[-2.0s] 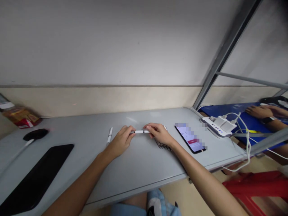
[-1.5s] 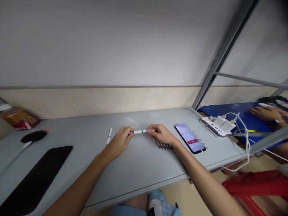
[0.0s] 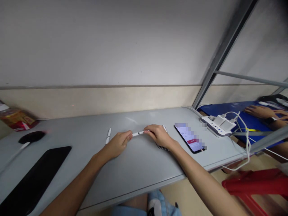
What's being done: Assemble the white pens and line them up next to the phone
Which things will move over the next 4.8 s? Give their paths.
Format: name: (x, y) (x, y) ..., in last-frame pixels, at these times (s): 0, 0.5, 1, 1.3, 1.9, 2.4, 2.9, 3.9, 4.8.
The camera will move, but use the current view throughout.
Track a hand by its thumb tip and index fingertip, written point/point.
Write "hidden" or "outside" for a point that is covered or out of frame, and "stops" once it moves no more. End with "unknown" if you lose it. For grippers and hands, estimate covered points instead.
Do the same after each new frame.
white pen with grey grip: (135, 134) (137, 129) (138, 128) (140, 128) (161, 129) (161, 130) (153, 131) (149, 137) (150, 139)
white pen with grey grip: (108, 140) (108, 140) (108, 140) (108, 140) (107, 142) (107, 144) (106, 142) (114, 136) (129, 131)
left hand: (131, 136)/(131, 142) (132, 132)/(134, 133) (126, 130)/(127, 135) (129, 132)/(130, 134) (121, 127)/(120, 125) (111, 131)/(107, 129) (112, 132)/(109, 131) (119, 132)/(119, 131) (129, 134)/(130, 138)
right hand: (145, 132)/(143, 135) (148, 125)/(148, 132) (150, 123)/(149, 132) (150, 122)/(150, 130) (160, 115)/(158, 114) (160, 115)/(160, 114) (151, 119)/(150, 120) (145, 125)/(144, 123) (143, 127)/(147, 137)

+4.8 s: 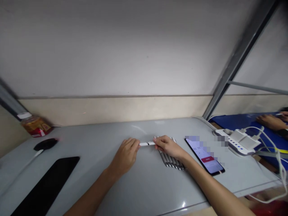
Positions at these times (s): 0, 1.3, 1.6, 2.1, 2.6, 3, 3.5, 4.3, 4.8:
white pen with grey grip: (140, 145) (142, 144) (142, 144) (144, 139) (144, 142) (142, 144) (144, 144) (142, 144) (142, 146)
left hand: (138, 146)/(139, 150) (140, 146)/(141, 147) (139, 144)/(139, 151) (138, 144)/(141, 141) (140, 145)/(142, 145) (140, 146)/(141, 148) stops
right hand: (153, 140)/(157, 150) (154, 145)/(151, 142) (155, 145)/(152, 144) (161, 138)/(157, 136) (156, 142)/(151, 139) (153, 143)/(151, 144) (155, 141)/(151, 143) (155, 144)/(154, 143) (155, 142)/(156, 148)

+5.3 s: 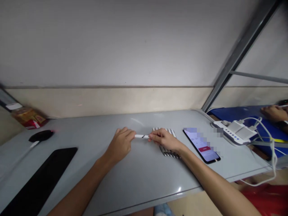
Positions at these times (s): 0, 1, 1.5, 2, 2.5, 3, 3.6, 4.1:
white pen with grey grip: (137, 136) (165, 128) (162, 130) (155, 135) (156, 142) (156, 141) hidden hidden
bunch of white pens: (168, 147) (168, 147) (168, 147) (168, 147) (168, 147) (166, 143) (163, 138) (159, 138)
left hand: (132, 136)/(134, 142) (114, 124)/(115, 126) (120, 130)/(120, 130) (128, 134)/(129, 135) (129, 134)/(129, 135) (129, 136)/(130, 136) (131, 137)/(132, 137) (134, 138)/(136, 138)
right hand: (149, 136)/(150, 143) (166, 116)/(164, 113) (162, 118)/(158, 117) (152, 130)/(150, 125) (150, 138)/(151, 129) (152, 140)/(159, 129) (159, 139)/(152, 127) (157, 144)/(150, 128)

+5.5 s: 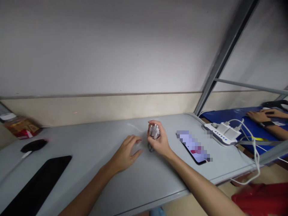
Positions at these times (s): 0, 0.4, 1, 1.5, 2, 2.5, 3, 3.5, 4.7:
bunch of white pens: (153, 135) (149, 137) (148, 140) (144, 146) (143, 141) (140, 144) (141, 144) (138, 144) (129, 145)
left hand: (141, 149)/(143, 142) (148, 153)/(148, 147) (147, 154)/(145, 138) (149, 157)/(147, 142) (147, 151)/(147, 142) (147, 154)/(147, 145) (146, 152)/(149, 145) (147, 153)/(149, 144) (139, 141)/(137, 145)
right hand: (149, 138)/(149, 124) (145, 143)/(146, 125) (141, 142)/(143, 138) (140, 136)/(140, 136) (139, 137)/(138, 135) (131, 154)/(133, 141) (130, 155)/(134, 140) (129, 154)/(134, 141) (145, 131)/(143, 129)

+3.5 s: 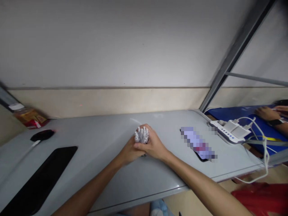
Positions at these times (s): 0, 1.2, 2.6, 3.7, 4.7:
bunch of white pens: (142, 138) (132, 138) (131, 143) (129, 144) (129, 145)
white pen with grey grip: hidden (148, 136) (148, 141) (147, 143) (146, 144)
left hand: (150, 147)/(152, 139) (142, 135)/(140, 139) (133, 135)/(134, 130) (130, 134)/(133, 131) (132, 137)/(133, 133)
right hand: (132, 147)/(137, 135) (148, 125)/(147, 123) (144, 142)/(140, 142) (143, 144)/(137, 138) (143, 145)/(135, 138)

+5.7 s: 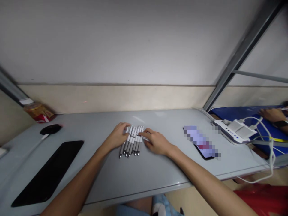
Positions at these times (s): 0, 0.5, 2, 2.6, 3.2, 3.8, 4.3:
white pen with grey grip: (149, 141) (149, 141) (155, 142) (154, 144) (154, 144) (154, 143) (149, 131)
left hand: (127, 133)/(131, 127) (129, 133)/(133, 128) (139, 134)/(140, 129) (137, 134)/(139, 129) (134, 131)/(135, 127) (135, 131)/(135, 128) (147, 134)/(148, 132)
right hand: (147, 142)/(139, 134) (147, 142)/(139, 134) (147, 138)/(140, 136) (145, 141)/(138, 139) (145, 141)/(138, 140) (145, 139)/(139, 136) (157, 121)/(158, 119)

